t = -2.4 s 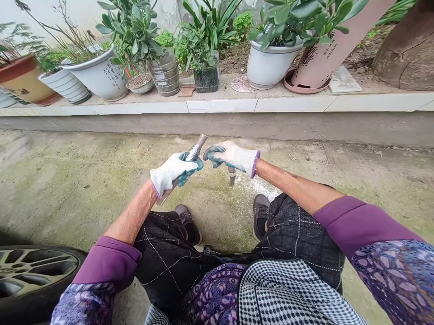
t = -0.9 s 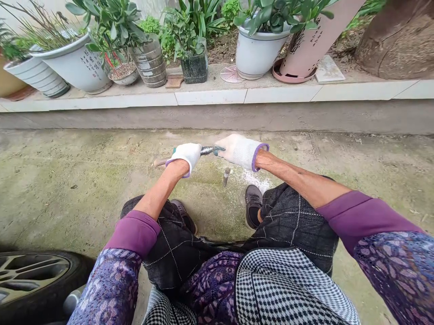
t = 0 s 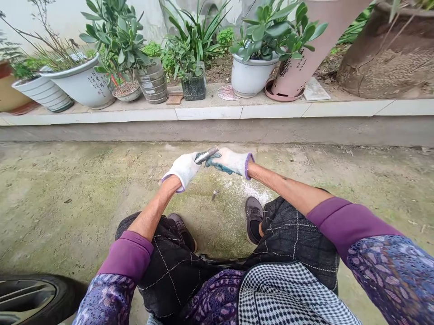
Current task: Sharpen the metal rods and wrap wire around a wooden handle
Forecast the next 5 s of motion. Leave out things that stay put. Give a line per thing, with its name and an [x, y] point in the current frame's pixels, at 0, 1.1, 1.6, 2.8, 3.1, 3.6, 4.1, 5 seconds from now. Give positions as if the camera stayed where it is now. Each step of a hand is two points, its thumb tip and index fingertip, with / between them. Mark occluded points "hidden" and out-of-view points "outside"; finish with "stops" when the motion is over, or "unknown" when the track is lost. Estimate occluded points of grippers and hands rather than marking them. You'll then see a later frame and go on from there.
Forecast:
wooden handle wrapped with silver wire: hidden [192, 186] [187, 176] [183, 170] [196, 173] [181, 169] [193, 171] [195, 168]
short brown wooden stick: [214, 194] [212, 202] [234, 187] [230, 188] [237, 182] [220, 184] [233, 181] [242, 171]
right hand: [209, 163]/[207, 166] [198, 167]/[213, 172] [209, 167]/[207, 170] [213, 172]/[214, 175] [222, 154]/[221, 157] [210, 173]/[211, 176] [218, 160]/[213, 162] [221, 156]/[216, 160]

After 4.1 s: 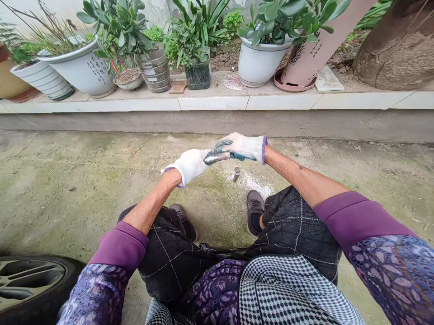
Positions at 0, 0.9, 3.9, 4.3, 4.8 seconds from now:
wooden handle wrapped with silver wire: [195, 163] [197, 160] [186, 157] [193, 169] [197, 163]
short brown wooden stick: [236, 174] [245, 164] hidden [235, 180] [229, 176]
left hand: [213, 161]/[210, 163] [213, 158]/[210, 161] [198, 151]/[197, 151] [201, 167]/[205, 165] [210, 160]/[209, 161]

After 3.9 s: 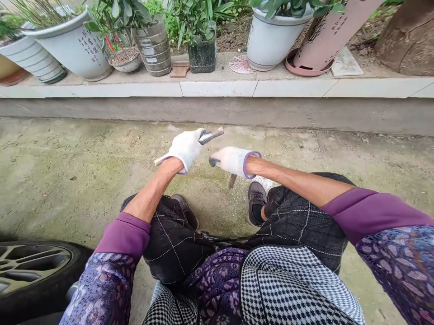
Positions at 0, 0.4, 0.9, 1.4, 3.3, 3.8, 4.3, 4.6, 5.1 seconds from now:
wooden handle wrapped with silver wire: [189, 146] [195, 159] [200, 153] [192, 150] hidden [127, 143] [163, 137] [197, 135] [192, 142]
short brown wooden stick: hidden [241, 171] [235, 167] hidden [296, 161] hidden hidden hidden hidden
left hand: [201, 140]/[201, 140] [204, 157]/[208, 155] [215, 150]/[213, 151] [204, 142]/[205, 143] unknown

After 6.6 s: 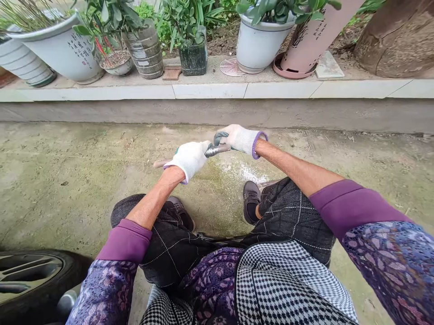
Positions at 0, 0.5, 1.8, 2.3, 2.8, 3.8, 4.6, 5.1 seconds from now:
wooden handle wrapped with silver wire: [193, 155] [181, 152] [186, 154] [189, 153] [180, 151] [180, 152] [187, 152] [184, 152]
left hand: [205, 154]/[204, 153] [193, 145]/[195, 145] [197, 150]/[199, 150] [201, 151]/[202, 150] [193, 146]/[194, 145] [195, 146]/[195, 145] [199, 149]/[199, 148] [198, 150]/[198, 148]
right hand: [221, 143]/[215, 146] [216, 156]/[214, 160] [219, 149]/[217, 155] [218, 146]/[213, 149] unknown

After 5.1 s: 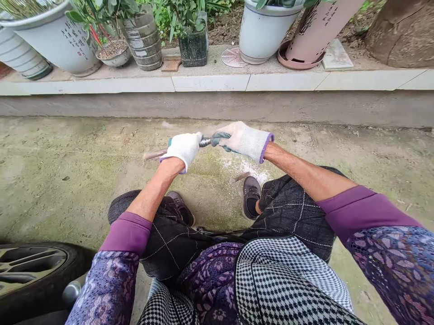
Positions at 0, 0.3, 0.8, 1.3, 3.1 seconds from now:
left hand: [198, 145]/[197, 143] [203, 153]/[204, 152] [207, 147]/[208, 144] [192, 142]/[195, 140] [198, 141]/[198, 141]
right hand: [218, 142]/[214, 145] [222, 136]/[217, 140] [219, 131]/[215, 136] [215, 147]/[216, 153] [211, 147]/[211, 153]

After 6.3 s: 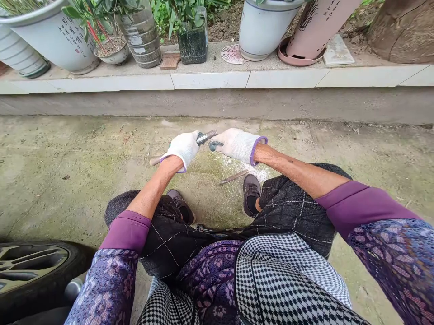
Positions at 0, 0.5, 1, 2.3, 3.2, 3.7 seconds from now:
wooden handle wrapped with silver wire: [183, 148] [192, 152] [187, 149] [181, 141] [155, 132] hidden
left hand: [197, 142]/[200, 141] [206, 152]/[206, 152] [201, 144]/[204, 142] [196, 118]/[195, 124] [153, 103]/[158, 110] unknown
right hand: [214, 148]/[217, 153] [222, 135]/[219, 141] [216, 147]/[218, 152] [209, 130]/[211, 141] [220, 142]/[220, 140] [276, 129]/[272, 132]

